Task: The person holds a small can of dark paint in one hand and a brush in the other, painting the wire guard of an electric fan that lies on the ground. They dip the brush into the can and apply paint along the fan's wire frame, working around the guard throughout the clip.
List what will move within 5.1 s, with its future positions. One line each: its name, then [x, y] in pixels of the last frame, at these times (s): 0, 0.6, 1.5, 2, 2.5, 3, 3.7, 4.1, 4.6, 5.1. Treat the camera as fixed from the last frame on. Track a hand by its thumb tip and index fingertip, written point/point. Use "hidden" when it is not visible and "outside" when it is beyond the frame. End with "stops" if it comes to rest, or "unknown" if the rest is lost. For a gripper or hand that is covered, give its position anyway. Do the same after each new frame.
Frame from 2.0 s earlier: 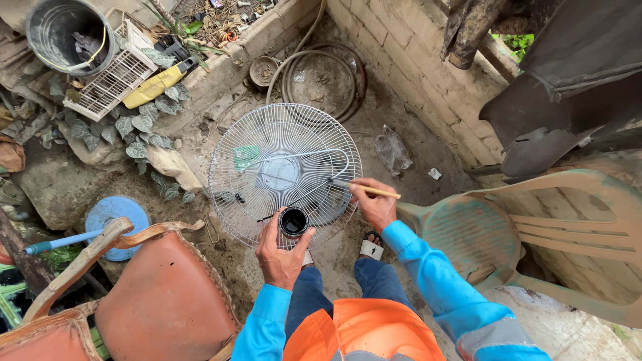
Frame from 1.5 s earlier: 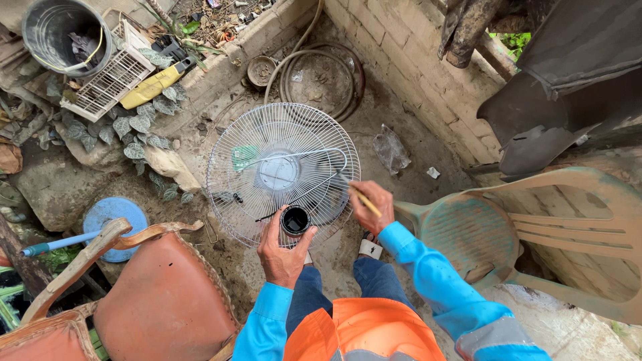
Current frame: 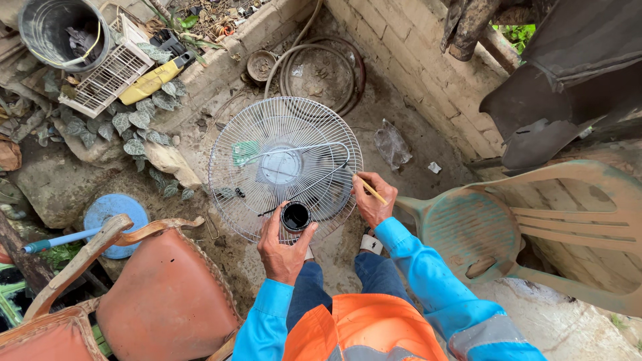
small can of black paint: [295, 218] [293, 219] [285, 223] [258, 228] [257, 229] [267, 227] [277, 226] [280, 226] [284, 226] [286, 228]
wooden-handled paintbrush: [365, 186] [372, 186] [342, 205] [337, 212] [314, 222] [379, 178] [373, 179] [373, 175] [379, 171] [372, 166]
left hand: [315, 225]/[285, 201] [313, 227]/[284, 204] [305, 230]/[274, 208] [279, 232]/[247, 216] [279, 233]/[246, 217] [287, 231]/[255, 214] [297, 231]/[265, 214] [301, 232]/[268, 213] [304, 233]/[272, 213] [306, 233]/[274, 214]
right hand: [355, 177]/[357, 174] [360, 175]/[363, 171] [330, 203]/[328, 195] [327, 208]/[326, 198] [301, 220]/[299, 211] [366, 173]/[364, 168] [363, 176]/[361, 169] [365, 175]/[364, 168] [368, 171]/[367, 164] [364, 167]/[362, 159]

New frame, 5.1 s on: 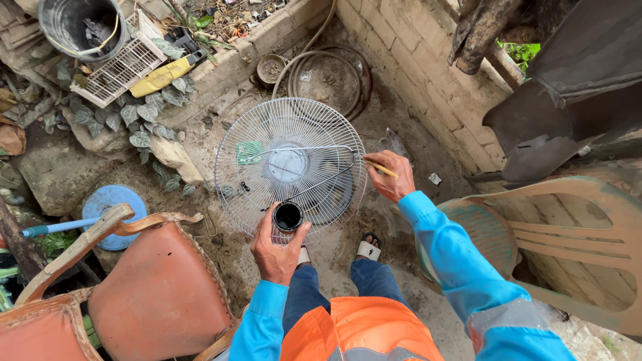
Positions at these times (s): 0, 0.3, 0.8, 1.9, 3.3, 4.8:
small can of black paint: [288, 218] [285, 219] [288, 220] [277, 221] [256, 214] [269, 202]
wooden-handled paintbrush: [375, 165] [378, 166] [378, 163] [360, 191] [388, 180] [371, 165]
left hand: [307, 224]/[277, 203] [305, 225]/[275, 204] [308, 226]/[278, 206] [296, 227]/[264, 207] [277, 219]/[247, 202] [290, 209]/[257, 188]
right hand: [367, 165]/[365, 158] [369, 166]/[367, 161] [370, 163]/[369, 157] [350, 192]/[350, 184] [380, 177]/[379, 173] [352, 162]/[352, 155]

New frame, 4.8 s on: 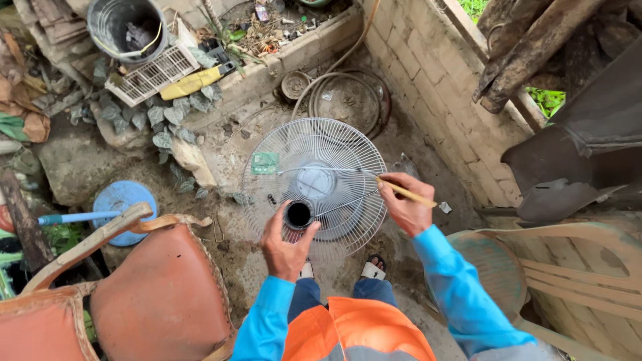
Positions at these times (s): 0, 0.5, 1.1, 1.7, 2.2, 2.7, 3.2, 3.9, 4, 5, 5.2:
small can of black paint: [297, 216] [336, 222] [326, 224] [293, 211] [270, 196] [274, 187] [282, 186] [295, 174] stops
wooden-handled paintbrush: [398, 190] [370, 217] [357, 221] [361, 232] [346, 197] [352, 198] [355, 197] [348, 194] [343, 193] [352, 191] [368, 190]
left hand: [316, 224]/[287, 201] [348, 236]/[325, 204] [339, 238]/[318, 204] [306, 224]/[287, 193] [284, 207]/[262, 181] [288, 200]/[270, 169] [295, 199]/[277, 168] [308, 190]/[292, 159] [309, 188]/[291, 157] stops
right hand: [380, 185]/[380, 178] [349, 225]/[350, 216] [338, 227]/[338, 216] [348, 228]/[349, 220] [338, 194]/[338, 187] [344, 192]/[345, 187] [346, 192]/[347, 187] [340, 189]/[342, 183] [336, 188]/[337, 183] [345, 187]/[345, 181] [360, 186]/[358, 182]

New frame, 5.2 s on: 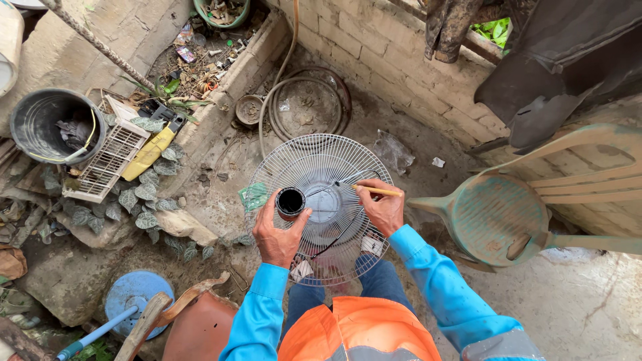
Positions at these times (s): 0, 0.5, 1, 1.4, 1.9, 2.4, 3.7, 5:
small can of black paint: [290, 204] [291, 201] [294, 200] [298, 199] [322, 200] [326, 201] [296, 197] [303, 197]
wooden-handled paintbrush: [367, 189] [372, 183] [374, 180] [381, 176] [354, 194] [356, 194] [381, 184] [380, 174]
left hand: [309, 211]/[278, 190] [310, 210]/[280, 188] [312, 209]/[283, 187] [316, 208]/[288, 184] [337, 211]/[313, 184] [341, 213]/[318, 184] [314, 206]/[284, 184] [321, 207]/[293, 184]
right hand: [358, 188]/[355, 185] [365, 182]/[361, 177] [367, 180]/[363, 176] [370, 173]/[367, 168] [339, 198]/[338, 191] [341, 200]/[341, 191] [373, 184]/[369, 178] [374, 173]/[371, 169]

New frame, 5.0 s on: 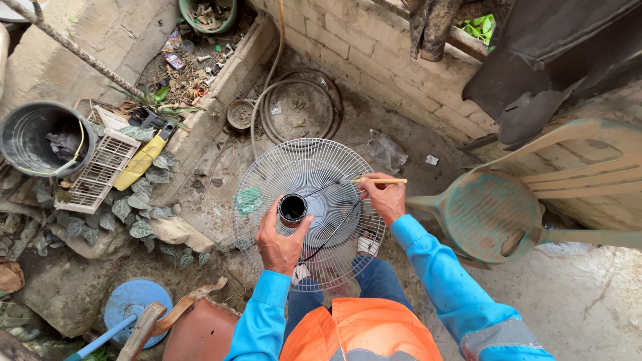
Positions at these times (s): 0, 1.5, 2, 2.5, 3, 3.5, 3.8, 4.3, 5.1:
wooden-handled paintbrush: [370, 182] [390, 174] [357, 192] [382, 178] [381, 176] [388, 174] [389, 174] [390, 178] [369, 192]
right hand: [365, 181]/[362, 177] [383, 172]/[381, 168] [350, 189]/[348, 184] [373, 177]/[369, 174] [372, 175]/[369, 171] [378, 172]/[375, 169] [382, 170]/[379, 166] [383, 176]/[381, 172] [359, 186]/[361, 180]

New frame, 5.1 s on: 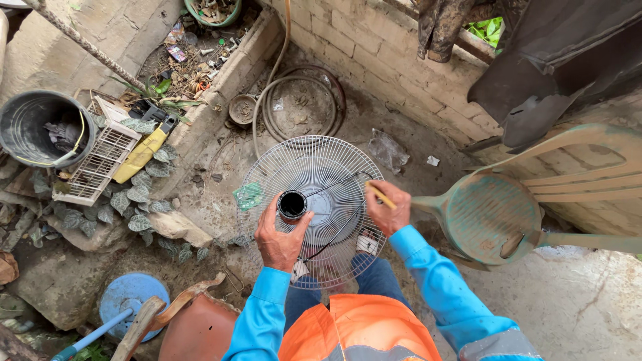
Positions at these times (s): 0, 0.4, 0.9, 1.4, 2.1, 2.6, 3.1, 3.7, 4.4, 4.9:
small can of black paint: [291, 206] [285, 207] [290, 207] [286, 208] [268, 214] [257, 214] [244, 217] [222, 222] [231, 220] [227, 227]
wooden-handled paintbrush: [377, 194] [328, 215] [393, 185] [393, 186] [322, 222] [315, 223] [302, 233] [397, 240] [384, 226] [379, 186]
left hand: [311, 215]/[280, 192] [304, 215]/[274, 193] [308, 216]/[278, 193] [306, 217]/[276, 195] [288, 221]/[256, 202] [277, 221]/[246, 203] [262, 224]/[233, 204] [240, 231]/[212, 210] [250, 229]/[222, 209] [247, 234]/[217, 215]
right hand: [367, 187]/[369, 181] [320, 214]/[320, 205] [387, 180]/[387, 176] [384, 181]/[386, 176] [314, 218]/[314, 208] [305, 221]/[305, 211] [292, 227]/[292, 216] [390, 229]/[397, 216] [361, 226]/[380, 206] [356, 192]/[368, 164]

